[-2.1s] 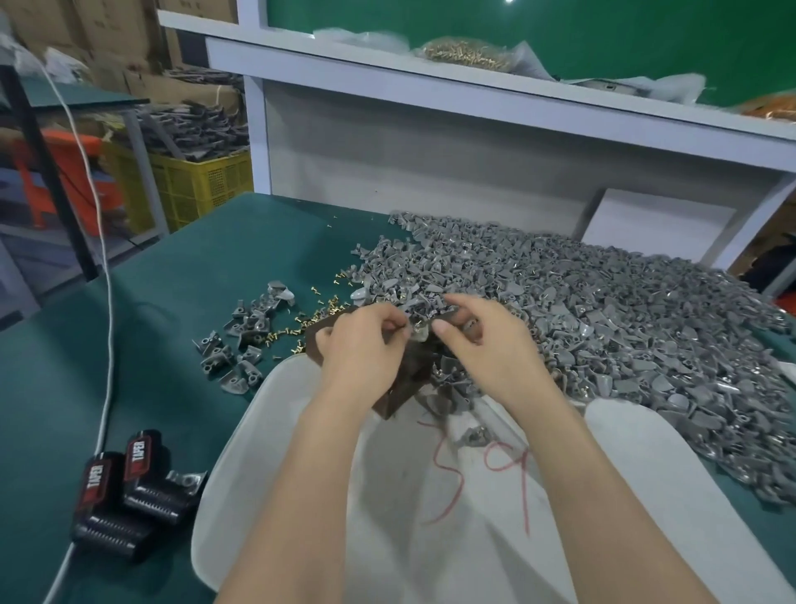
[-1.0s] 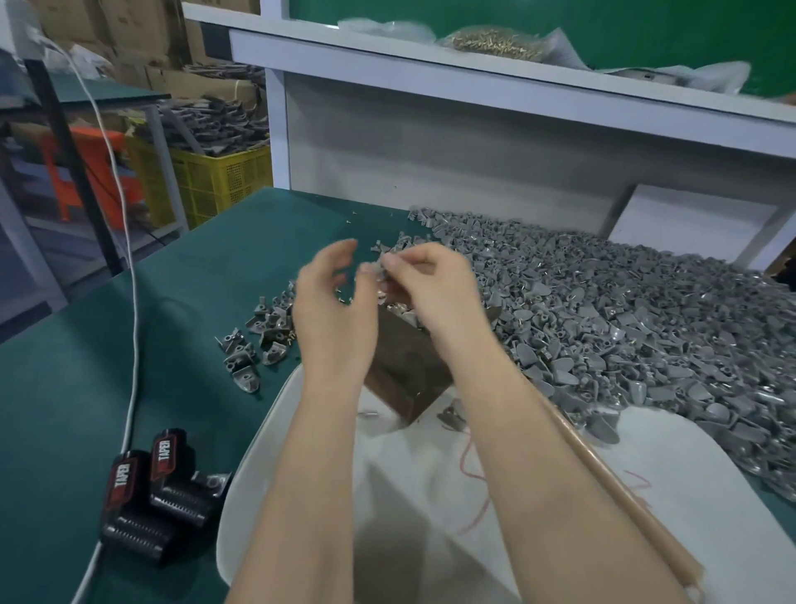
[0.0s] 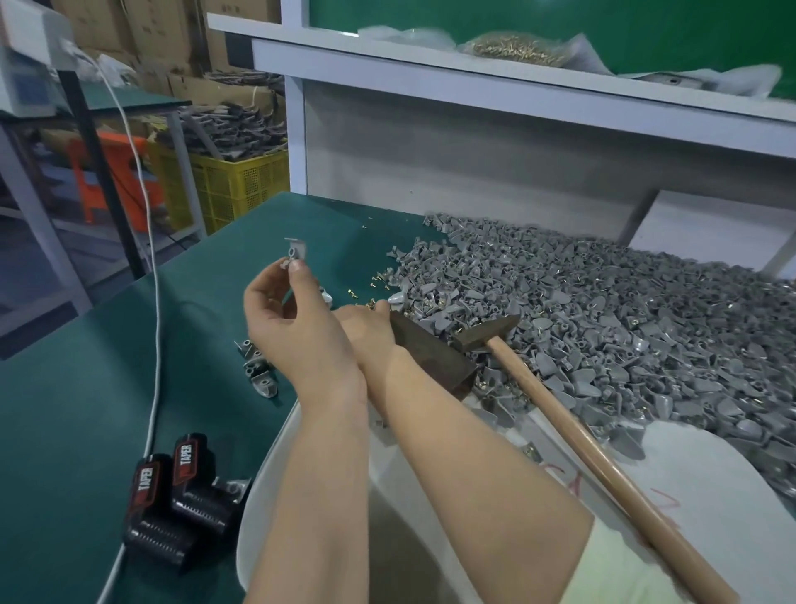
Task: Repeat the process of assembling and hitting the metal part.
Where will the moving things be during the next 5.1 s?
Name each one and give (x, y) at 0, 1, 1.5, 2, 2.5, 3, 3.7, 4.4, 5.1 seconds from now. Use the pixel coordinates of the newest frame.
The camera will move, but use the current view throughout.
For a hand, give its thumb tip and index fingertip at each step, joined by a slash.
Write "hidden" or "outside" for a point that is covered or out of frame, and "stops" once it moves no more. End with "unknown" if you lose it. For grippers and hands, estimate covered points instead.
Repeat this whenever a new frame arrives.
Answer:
small grey metal bracket: (295, 250) (304, 250) (344, 252) (447, 348) (440, 345) (442, 350) (446, 350) (440, 348) (447, 351)
left hand: (291, 266)/(289, 264) (299, 264)/(299, 263) (336, 260)/(337, 262) (433, 340)/(439, 341) (425, 341)/(435, 344) stops
right hand: (323, 329)/(324, 340) (319, 322)/(317, 323) (396, 272)/(385, 261) (456, 336)/(450, 334) (455, 335)/(451, 339) (453, 341)/(450, 348) (510, 358)/(521, 353) (443, 339)/(446, 347) (511, 359)/(540, 377)

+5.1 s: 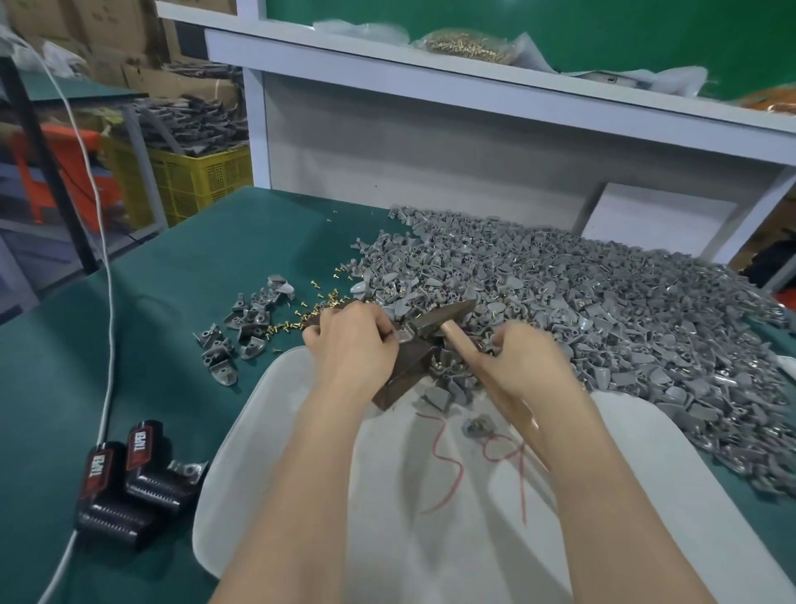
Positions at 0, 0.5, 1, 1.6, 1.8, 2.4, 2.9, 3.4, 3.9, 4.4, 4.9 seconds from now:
wooden-handled hammer: (520, 416) (536, 401) (491, 349) (484, 363) (487, 368) (486, 368) (553, 372) (545, 385) (549, 397) (533, 400) (457, 338)
left hand: (385, 325)/(393, 331) (386, 325)/(390, 329) (394, 327)/(398, 334) (394, 326)/(396, 333) (392, 329)/(394, 333) (391, 328)/(393, 333) (382, 327)/(391, 336) (381, 327)/(388, 334) (380, 328)/(390, 333) (387, 312)/(395, 315) (301, 270)/(295, 252)
right hand: (465, 340)/(493, 356) (474, 340)/(482, 328) (409, 321)/(404, 322) (407, 325)/(402, 330) (407, 324)/(401, 330) (405, 324)/(401, 329) (473, 303)/(469, 252) (471, 312)/(457, 267) (455, 335)/(443, 291) (454, 335)/(463, 329) (421, 243)/(446, 201)

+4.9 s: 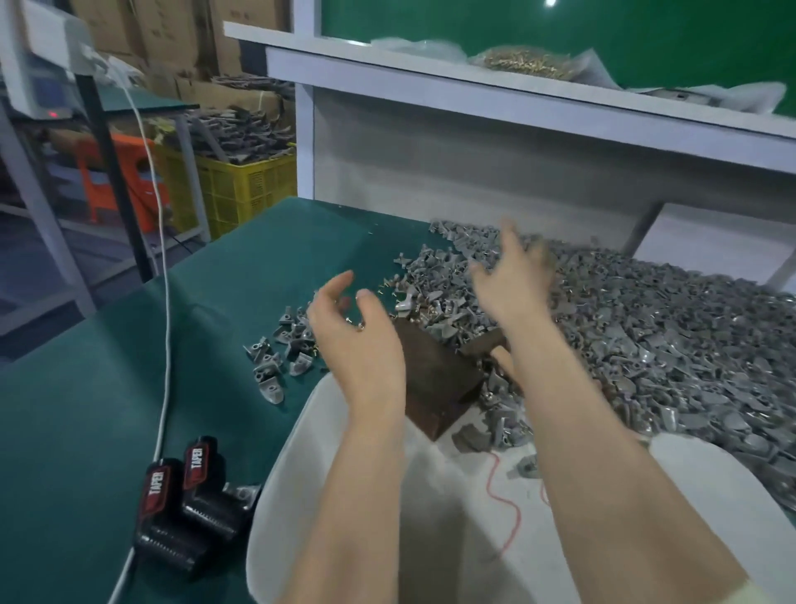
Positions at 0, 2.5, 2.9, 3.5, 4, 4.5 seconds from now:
small grey metal bracket: hidden (318, 256) (455, 334) (453, 356) (459, 355) (470, 328)
left hand: (358, 290)/(353, 271) (311, 262)/(309, 255) (440, 324)/(444, 328) (438, 351)/(442, 351) (443, 350)/(445, 344) (469, 330)/(476, 334)
right hand: (474, 263)/(501, 220) (335, 312)/(329, 312) (482, 322)/(477, 312) (458, 343)/(456, 345) (470, 329)/(461, 318) (474, 326)/(471, 311)

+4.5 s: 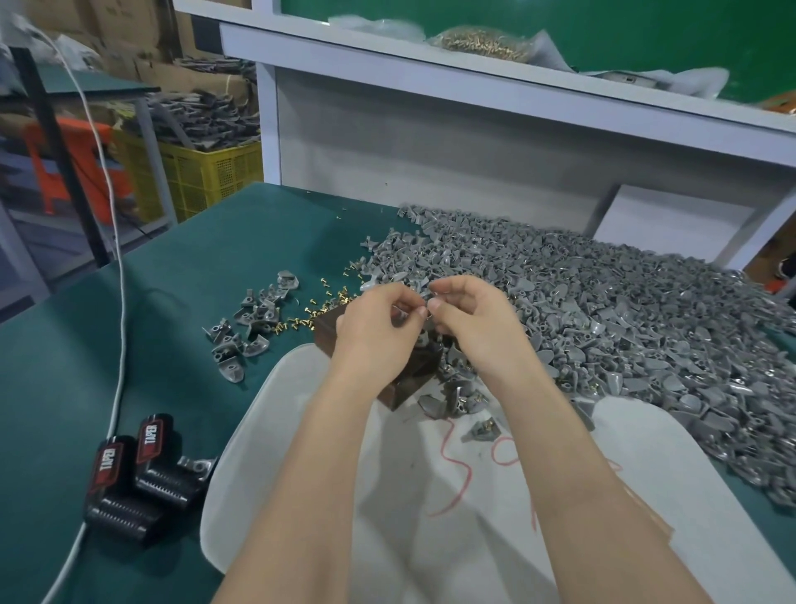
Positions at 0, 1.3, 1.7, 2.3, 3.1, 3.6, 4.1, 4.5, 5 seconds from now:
wooden-handled hammer: (628, 492) (628, 492) (628, 492) (628, 492) (628, 492) (558, 405) (523, 369) (494, 367) (491, 368)
small grey metal bracket: (425, 303) (414, 333) (412, 330) (412, 335) (410, 329) (414, 333) (425, 339) stops
left hand: (424, 304)/(430, 307) (399, 323)/(409, 330) (397, 324)/(402, 333) (396, 325)/(404, 334) (392, 329)/(401, 331) (395, 325)/(402, 331) (407, 327)/(417, 337) stops
right hand: (430, 301)/(427, 286) (420, 328)/(417, 332) (415, 324)/(416, 334) (418, 328)/(419, 338) (416, 324)/(413, 332) (483, 348)/(493, 348) (445, 323)/(431, 312) (422, 330)/(416, 326) (427, 330)/(418, 324)

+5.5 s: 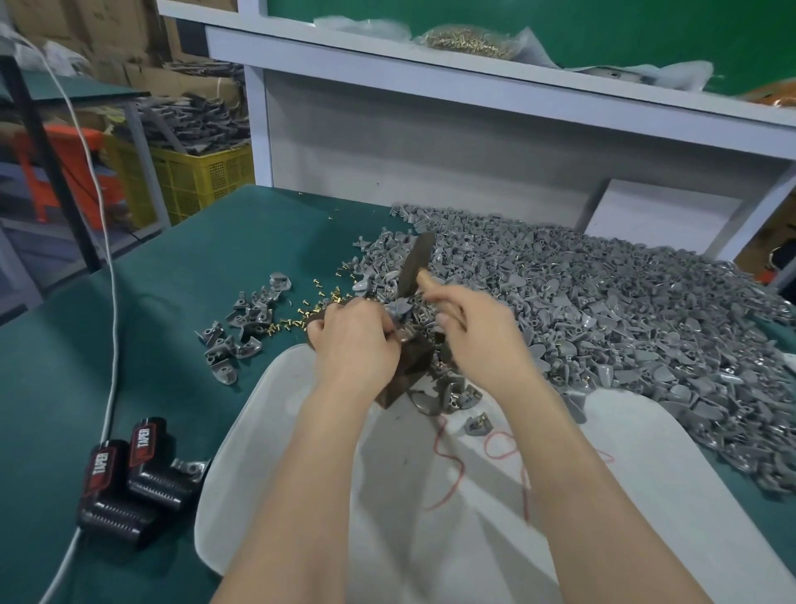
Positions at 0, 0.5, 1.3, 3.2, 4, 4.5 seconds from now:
wooden-handled hammer: (495, 357) (534, 401) (514, 395) (514, 405) stops
small grey metal bracket: hidden hidden hidden (391, 271) (279, 233) (225, 256)
left hand: (382, 327)/(390, 334) (376, 320)/(381, 334) (375, 319)/(379, 329) (386, 275)/(394, 261) (274, 242)/(272, 247) (227, 270)/(229, 271)
right hand: (437, 313)/(418, 290) (441, 328)/(410, 278) (443, 332)/(420, 282) (400, 278)/(393, 273) (323, 290)/(318, 286) (289, 309)/(290, 304)

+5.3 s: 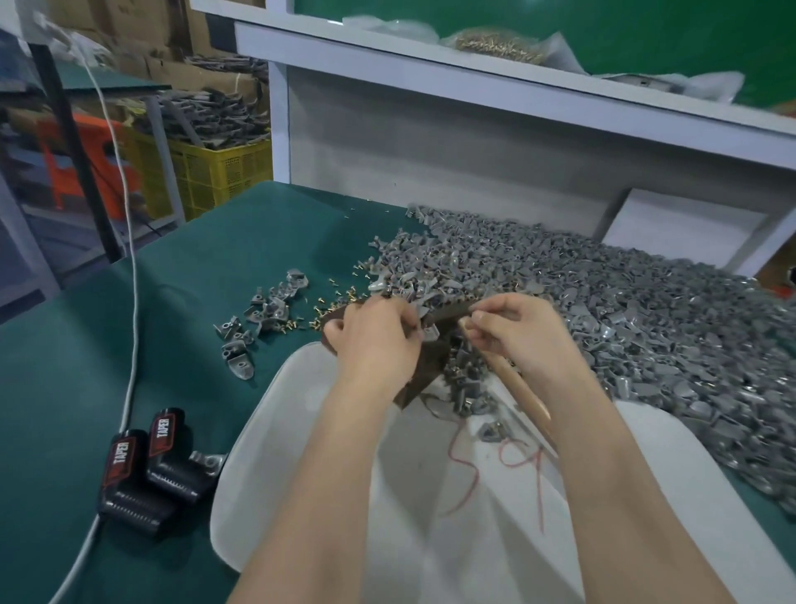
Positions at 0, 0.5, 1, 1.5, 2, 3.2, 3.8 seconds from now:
left hand: (412, 319)/(420, 323) (409, 330)/(417, 336) (404, 326)/(411, 338) (402, 326)/(411, 336) (405, 327)/(409, 336) (397, 330)/(410, 329) (407, 327)/(413, 334)
right hand: (478, 321)/(468, 316) (428, 326)/(427, 325) (423, 330)/(423, 334) (425, 333)/(425, 337) (427, 329)/(423, 332) (432, 325)/(436, 332) (431, 322)/(426, 328)

